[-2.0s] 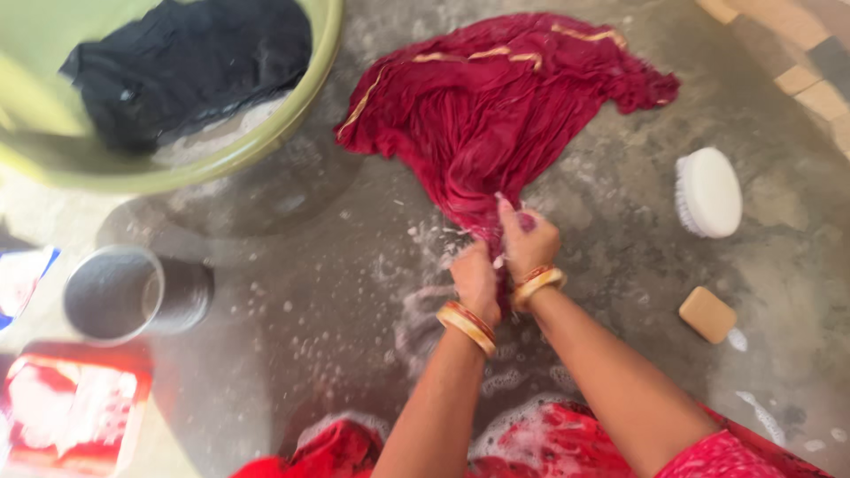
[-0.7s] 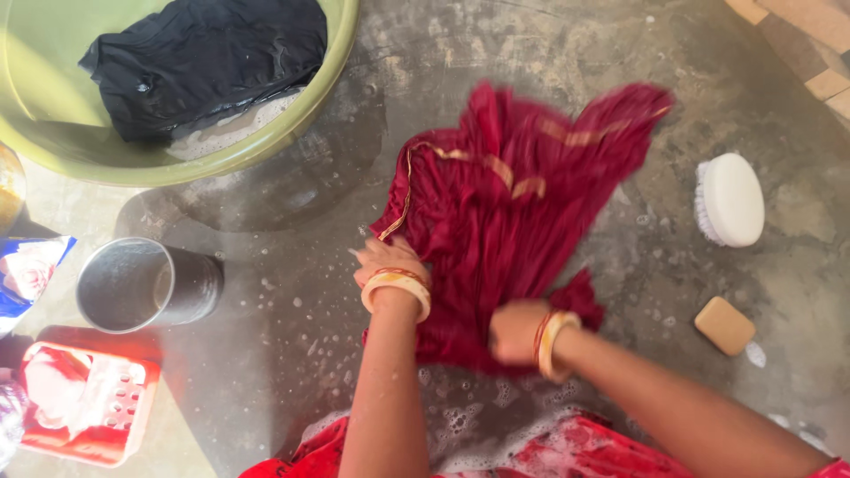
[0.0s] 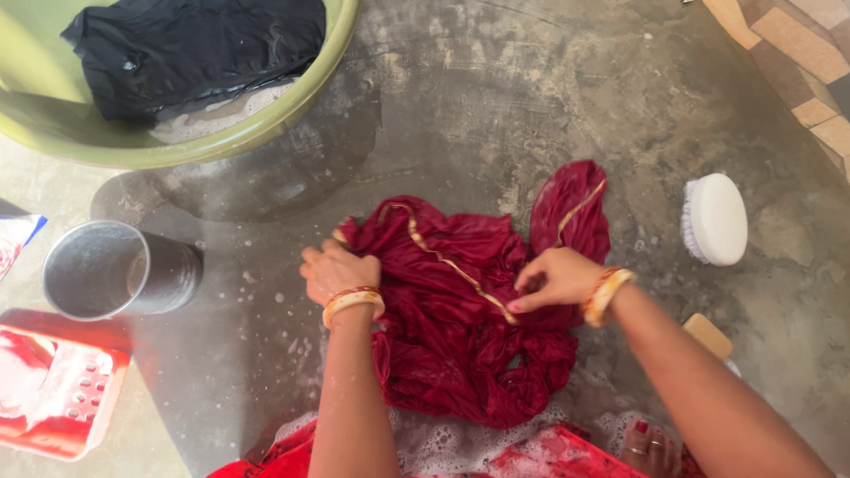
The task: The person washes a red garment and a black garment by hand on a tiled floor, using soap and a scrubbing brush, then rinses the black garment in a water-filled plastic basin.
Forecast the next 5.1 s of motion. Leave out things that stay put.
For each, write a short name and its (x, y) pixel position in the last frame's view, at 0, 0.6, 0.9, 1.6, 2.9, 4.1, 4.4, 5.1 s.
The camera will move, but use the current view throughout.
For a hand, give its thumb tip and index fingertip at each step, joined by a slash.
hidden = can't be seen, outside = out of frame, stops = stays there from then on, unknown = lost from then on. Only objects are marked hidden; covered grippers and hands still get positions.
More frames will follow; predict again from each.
dark red garment with gold trim: (471, 305) (478, 303) (478, 353) (489, 305) (496, 240) (480, 284) (506, 258) (484, 285)
white scrubbing brush: (715, 219) (715, 219) (715, 219) (715, 219) (715, 219) (597, 101) (407, 240) (552, 139)
left hand: (362, 263)/(337, 251) (419, 236)/(414, 214) (453, 207)/(459, 223) (416, 228)/(393, 215) (471, 276)/(452, 260) (381, 323)/(372, 317) (383, 325)/(370, 320) (378, 326)/(364, 323)
right hand: (511, 297)/(523, 275) (527, 229)/(559, 197) (467, 215)/(476, 230) (532, 193)/(568, 176) (534, 270)/(545, 254) (578, 125)/(607, 68) (416, 261)/(408, 249) (548, 150)/(574, 126)

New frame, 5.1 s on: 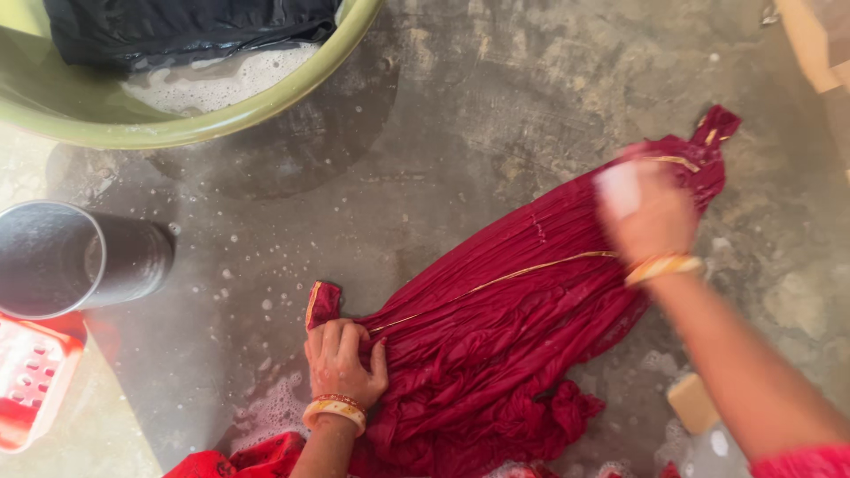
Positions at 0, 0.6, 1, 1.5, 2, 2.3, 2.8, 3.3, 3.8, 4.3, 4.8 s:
dark red garment with gold trim: (511, 325) (506, 317) (511, 328) (511, 308) (506, 257) (502, 227) (512, 206) (493, 221) (472, 214) (478, 220) (496, 203)
white scrubbing brush: (624, 190) (722, 138) (535, 223) (533, 275) (613, 107) (628, 113) (708, 205) stops
tan soap bar: (693, 402) (693, 402) (693, 402) (693, 402) (693, 402) (693, 402) (693, 402) (636, 271) (581, 146) (471, 58) (245, 336)
left hand: (379, 342)/(366, 338) (376, 348)/(362, 344) (379, 350)/(367, 346) (412, 189)/(399, 180) unknown
right hand: (598, 189)/(630, 168) (684, 136)/(718, 94) (540, 229)/(544, 208) (531, 279)/(515, 254) (600, 115)/(618, 105) (611, 126)/(643, 124) (671, 380)/(731, 325) (543, 343)/(547, 336) (537, 157)/(544, 166) (473, 85)/(475, 70) (358, 300)/(351, 232)

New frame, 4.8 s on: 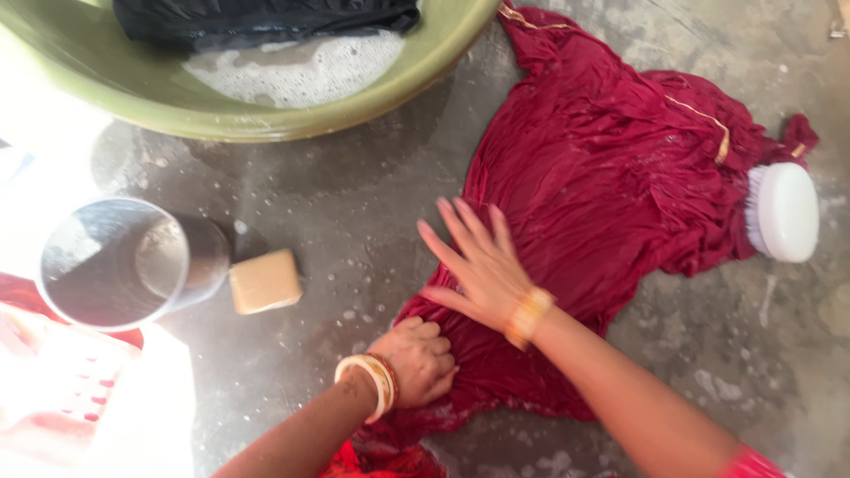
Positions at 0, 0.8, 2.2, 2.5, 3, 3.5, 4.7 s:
dark red garment with gold trim: (584, 199) (589, 248) (621, 272) (622, 261) (619, 255) (603, 262) (582, 304)
white scrubbing brush: (782, 211) (724, 232) (789, 256) (434, 405) (447, 381) (647, 115) (795, 231)
left hand: (454, 374)/(442, 371) (414, 412)/(416, 379) (392, 472)/(409, 447) (399, 465)/(404, 447) outside/(410, 460) (520, 374)/(518, 313) (445, 459)/(451, 440)
right hand: (430, 298)/(429, 224) (675, 261)/(764, 204) (723, 264)/(772, 227) (462, 379)/(462, 364) (467, 371)/(461, 364) (637, 121)/(681, 58) (747, 247)/(804, 211)

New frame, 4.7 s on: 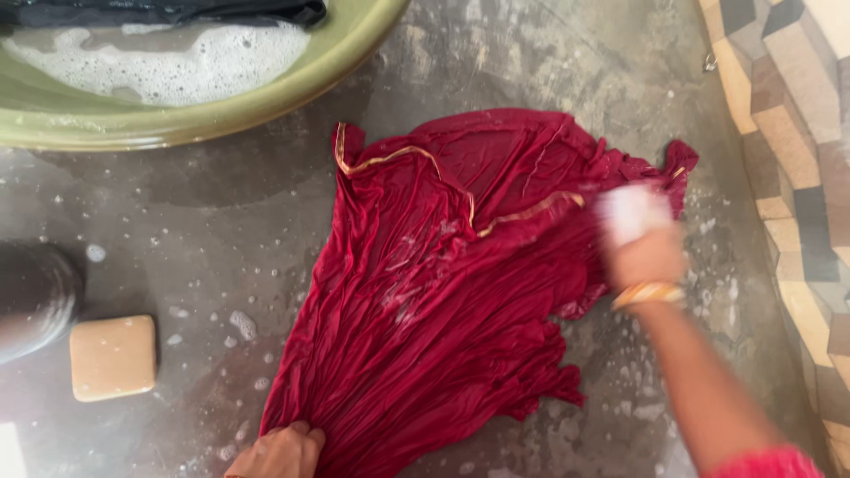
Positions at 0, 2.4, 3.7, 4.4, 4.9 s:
dark red garment with gold trim: (458, 279) (457, 336) (392, 453) (364, 440) (378, 420)
white scrubbing brush: (632, 216) (454, 265) (692, 451) stops
left hand: (310, 452)/(318, 430) (272, 454)/(269, 452) (397, 359)/(374, 359) (376, 431)/(368, 404) (389, 426)/(395, 379)
right hand: (600, 228)/(642, 199) (446, 277)/(426, 254) (389, 406)/(406, 381) (402, 409)/(443, 374) (385, 416)/(406, 374)

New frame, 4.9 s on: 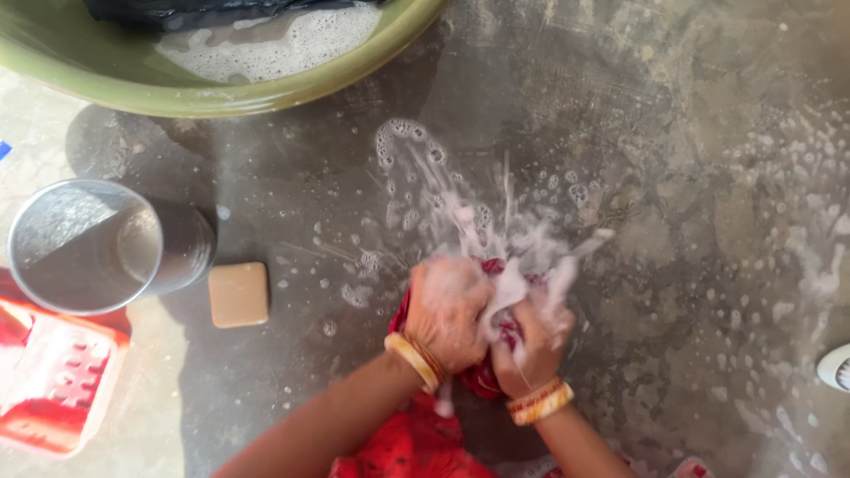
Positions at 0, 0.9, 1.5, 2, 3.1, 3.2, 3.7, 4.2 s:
dark red garment with gold trim: (485, 319) (512, 298) (600, 340) (543, 263) (523, 337) (548, 358) (538, 368) (539, 381)
left hand: (494, 323)/(498, 287) (539, 313)/(517, 270) (591, 465)/(562, 261) (461, 231)/(462, 207) (508, 289)/(524, 262) (543, 307)/(550, 303) (435, 474)/(522, 299) (531, 285)/(542, 313)
right hand: (492, 325)/(508, 285) (546, 305)/(570, 286) (686, 315)/(730, 293) (664, 339)/(746, 231) (604, 327)/(541, 261) (573, 311)/(526, 258) (587, 317)/(552, 276) (504, 454)/(577, 382)

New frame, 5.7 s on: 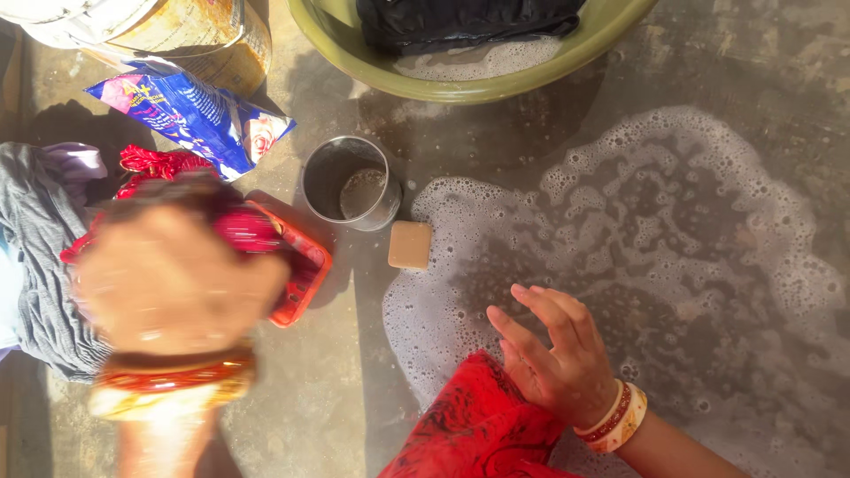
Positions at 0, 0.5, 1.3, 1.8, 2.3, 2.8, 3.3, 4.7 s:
black garment: (467, 21) (467, 21) (467, 21) (637, 273) (567, 259) (579, 199) (600, 241) (591, 230)
green plastic basin: (471, 40) (471, 40) (512, 46) (604, 284) stops
left hand: (229, 227)/(196, 221) (141, 237)/(126, 231) (347, 136)/(340, 110) (553, 291)/(560, 251) (557, 297)/(531, 256) (550, 182)/(571, 193) (576, 232)/(555, 243) (541, 201)/(507, 192)
right hand: (508, 337)/(493, 308) (511, 281)/(499, 234) (590, 209)/(567, 188) (709, 452)/(681, 343) (600, 294)/(603, 232) (576, 206)/(587, 216) (673, 214)/(700, 218) (652, 208)/(667, 189)

